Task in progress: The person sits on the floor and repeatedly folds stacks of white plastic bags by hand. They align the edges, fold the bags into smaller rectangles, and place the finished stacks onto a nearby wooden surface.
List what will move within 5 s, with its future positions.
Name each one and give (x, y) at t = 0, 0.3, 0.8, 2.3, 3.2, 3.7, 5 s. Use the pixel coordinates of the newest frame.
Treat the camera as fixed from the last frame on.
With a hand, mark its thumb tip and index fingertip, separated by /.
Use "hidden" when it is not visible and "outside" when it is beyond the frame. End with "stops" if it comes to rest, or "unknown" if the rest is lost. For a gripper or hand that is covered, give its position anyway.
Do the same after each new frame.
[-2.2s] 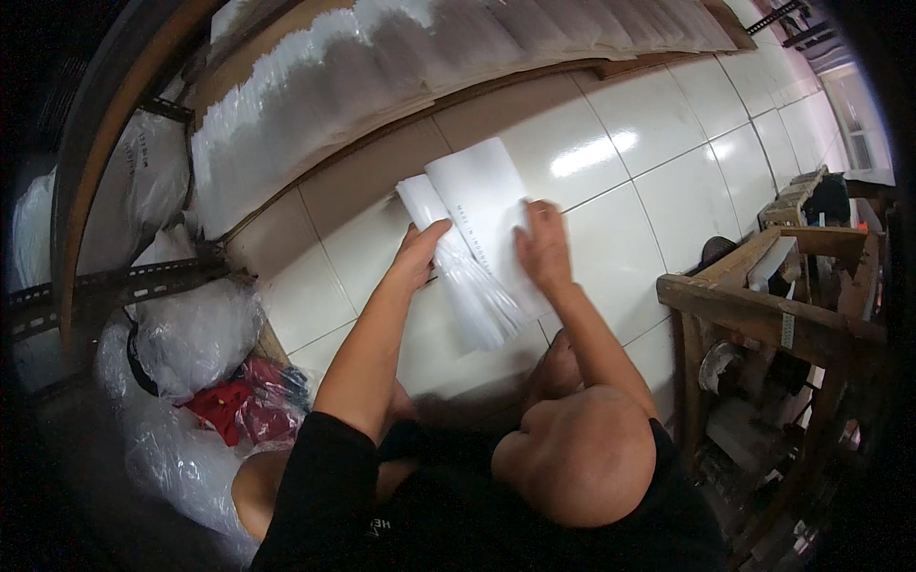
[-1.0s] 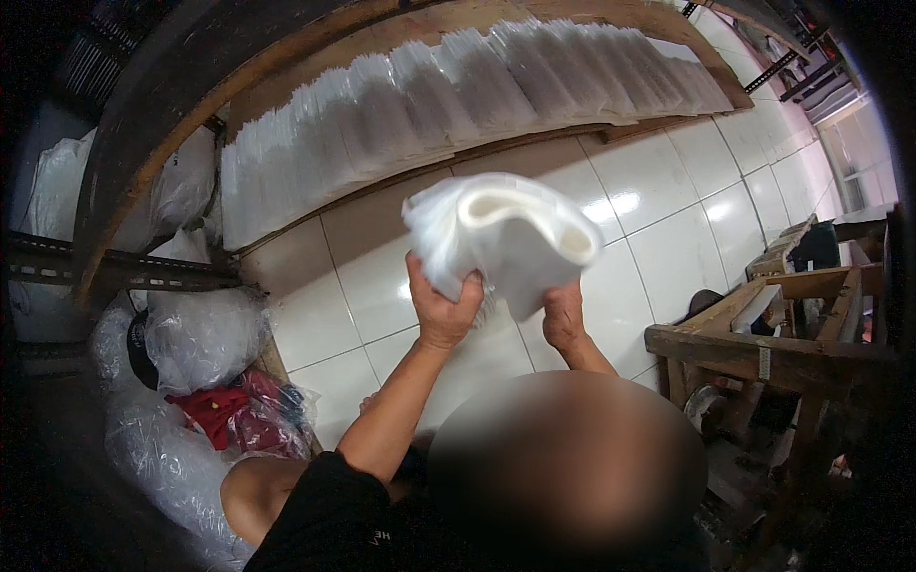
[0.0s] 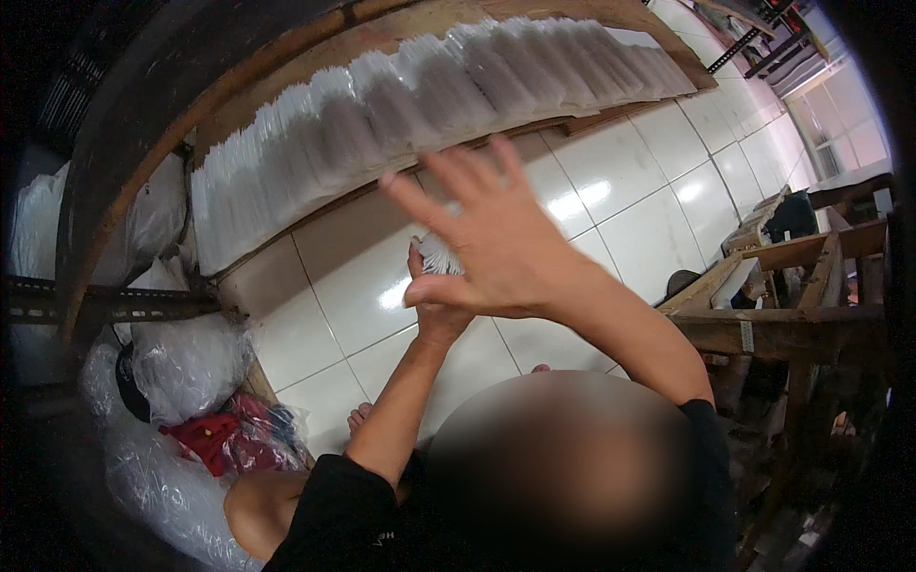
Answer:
stack of white printed plastic bags: (441, 255) (472, 252) (488, 243) (493, 247) (541, 256) (598, 145) (685, 89)
left hand: (494, 291)/(432, 242) (491, 287)/(421, 238) (484, 279)/(443, 244) (482, 275)/(460, 243) (520, 291)/(520, 271) (564, 109)/(549, 122) (658, 57)/(649, 65)
right hand: (418, 288)/(412, 171) (451, 222)/(473, 103) (403, 192)/(437, 48) (500, 185)/(525, 118) (527, 296)/(531, 273) (663, 173)/(663, 174) (702, 69)/(699, 68)

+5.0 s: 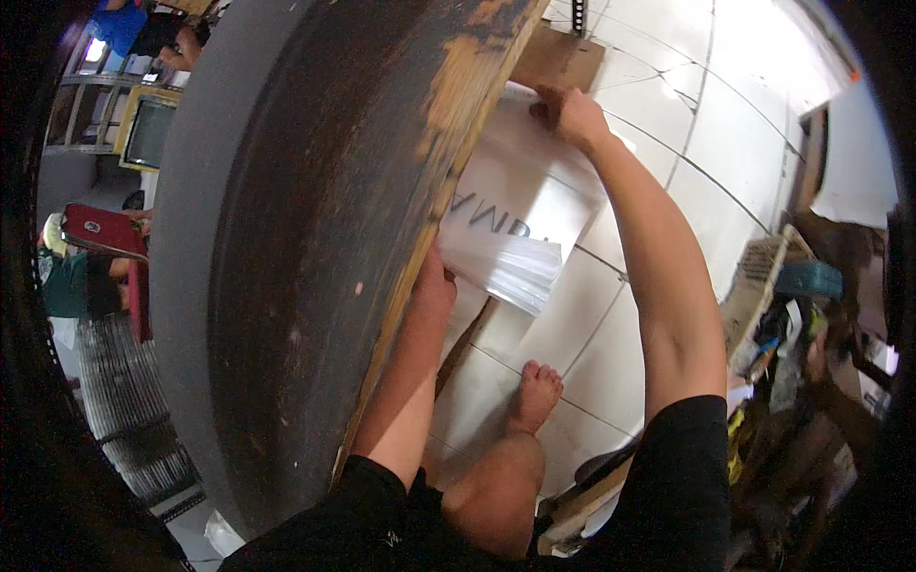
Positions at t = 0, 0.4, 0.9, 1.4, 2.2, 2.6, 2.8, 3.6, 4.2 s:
stack of white printed plastic bags: (515, 207) (485, 184) (452, 197) (448, 209) (445, 216) (452, 212) (452, 205) (467, 171) (484, 184)
left hand: (430, 228)/(440, 225) (396, 213)/(405, 220) (399, 216)/(405, 226) (395, 235)/(397, 245) (393, 245)/(368, 251) (443, 241)/(425, 226) (453, 244)/(431, 228) stops
right hand: (533, 107)/(533, 98) (479, 107)/(479, 99) (481, 130)/(482, 130) (475, 144)/(477, 141) (475, 153)/(476, 147) (479, 148)/(478, 138) (467, 172)/(458, 150) (508, 103)/(502, 92) (503, 182)/(494, 153)

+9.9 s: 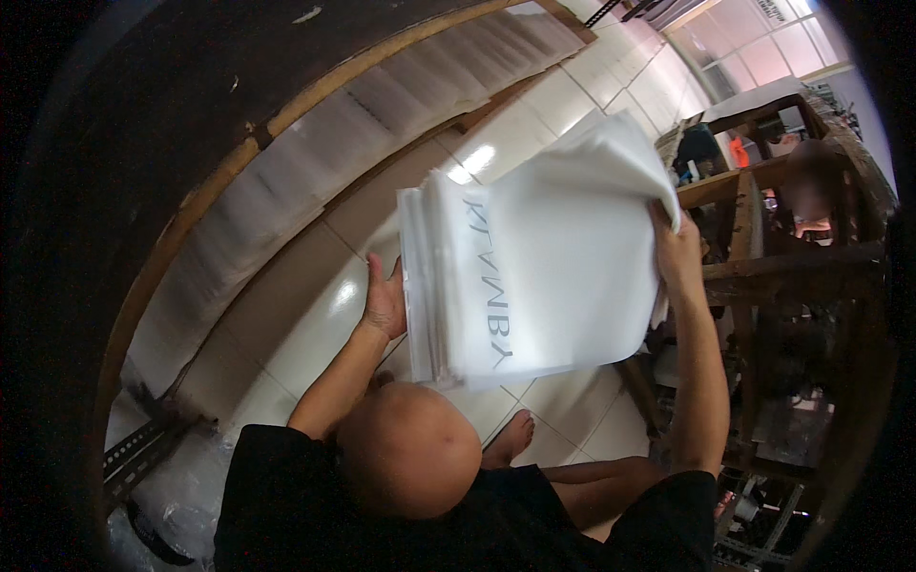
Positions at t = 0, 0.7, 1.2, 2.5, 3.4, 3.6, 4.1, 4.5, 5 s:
stack of white printed plastic bags: (537, 265) (504, 273) (451, 299) (447, 302) (444, 305) (446, 304) (437, 307) (453, 308) (463, 298)
left hand: (375, 250)/(428, 247) (371, 275)/(382, 264) (401, 283)/(368, 243) (398, 284)/(372, 267) (385, 298)/(368, 280) (387, 294)/(364, 270) (343, 288)/(317, 272) (394, 293)/(350, 261) (397, 287)/(378, 262)
right hand: (656, 206)/(649, 208) (617, 227)/(608, 231) (533, 302)/(530, 299) (531, 300)/(530, 295) (531, 300)/(530, 298) (530, 300)/(529, 298) (527, 303)/(530, 300) (529, 306)/(532, 297) (543, 291)/(547, 280)

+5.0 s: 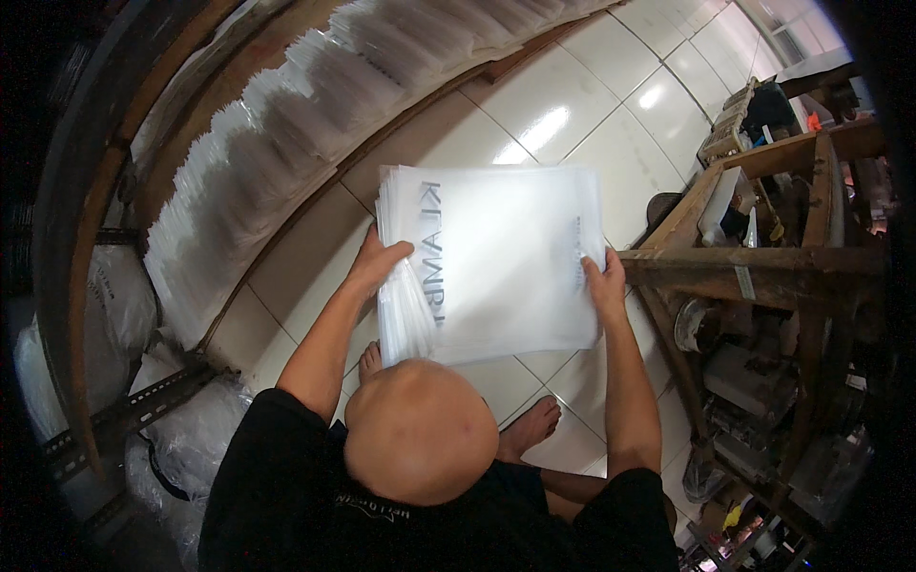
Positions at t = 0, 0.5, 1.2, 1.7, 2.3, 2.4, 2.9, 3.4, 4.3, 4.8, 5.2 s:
stack of white printed plastic bags: (490, 262) (473, 259) (456, 258) (514, 225) (503, 220) (492, 219) (489, 219) (461, 230) (474, 222) (484, 188) (468, 229)
red cloth: hidden hidden hidden hidden hidden hidden hidden (239, 512) (229, 511) (168, 569) (208, 556)
left hand: (411, 246)/(398, 220) (434, 249)/(409, 227) (448, 248)/(406, 229) (482, 262)/(419, 195) (493, 263)/(458, 187) (489, 268)/(450, 195) (483, 274)/(438, 198) (368, 311)/(342, 273) (236, 507)/(237, 501) outside outside
right hand: (586, 260)/(594, 248) (524, 265)/(543, 230) (485, 258)/(500, 239) (567, 253)/(550, 222) (394, 249)/(425, 127) (402, 246)/(434, 115) (438, 227)/(473, 90) (479, 211)/(468, 125) (506, 182)/(494, 118) (508, 188)/(493, 122) (499, 194)/(486, 127)

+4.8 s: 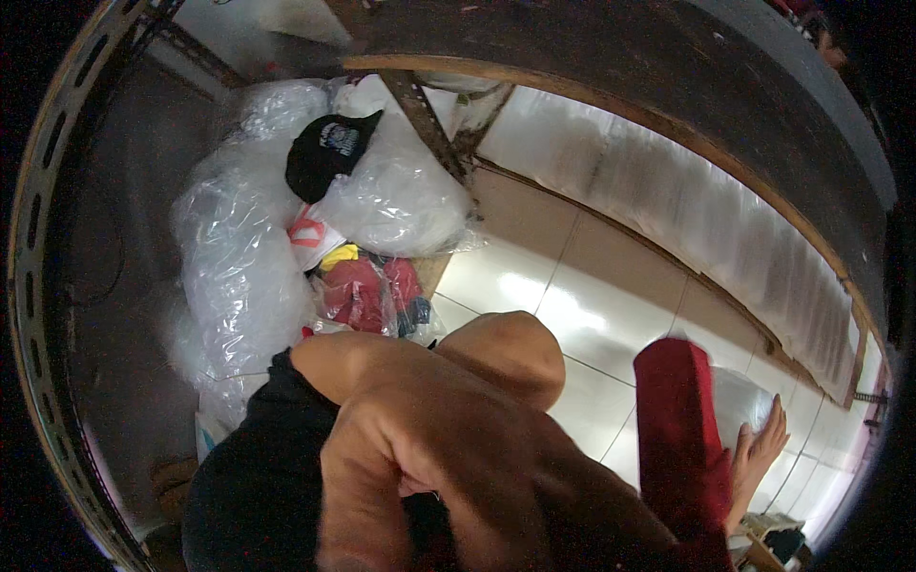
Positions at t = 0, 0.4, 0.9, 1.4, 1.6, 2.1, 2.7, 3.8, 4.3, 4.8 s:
stack of white printed plastic bags: (741, 408) (718, 410) (717, 409) (715, 405) (718, 405) (723, 407) (737, 410) (737, 412) (726, 413) (721, 414)
red cloth: (680, 443) (628, 453) (644, 439) (635, 419) (686, 431) (659, 465) (430, 232) hidden (444, 332) (444, 332)
left hand: (440, 530)/(494, 541) (601, 463)/(619, 547) (575, 429)/(617, 538) (580, 392)/(665, 541) (591, 405)/(683, 511) unknown
right hand: (748, 423)/(778, 396) (751, 424)/(778, 396) (750, 424)/(778, 396) (748, 424)/(777, 398) (746, 423)/(776, 398) (736, 426)/(774, 401) (731, 419)/(770, 398) (732, 414)/(772, 394) (760, 426)/(804, 409) (767, 416)/(812, 403)

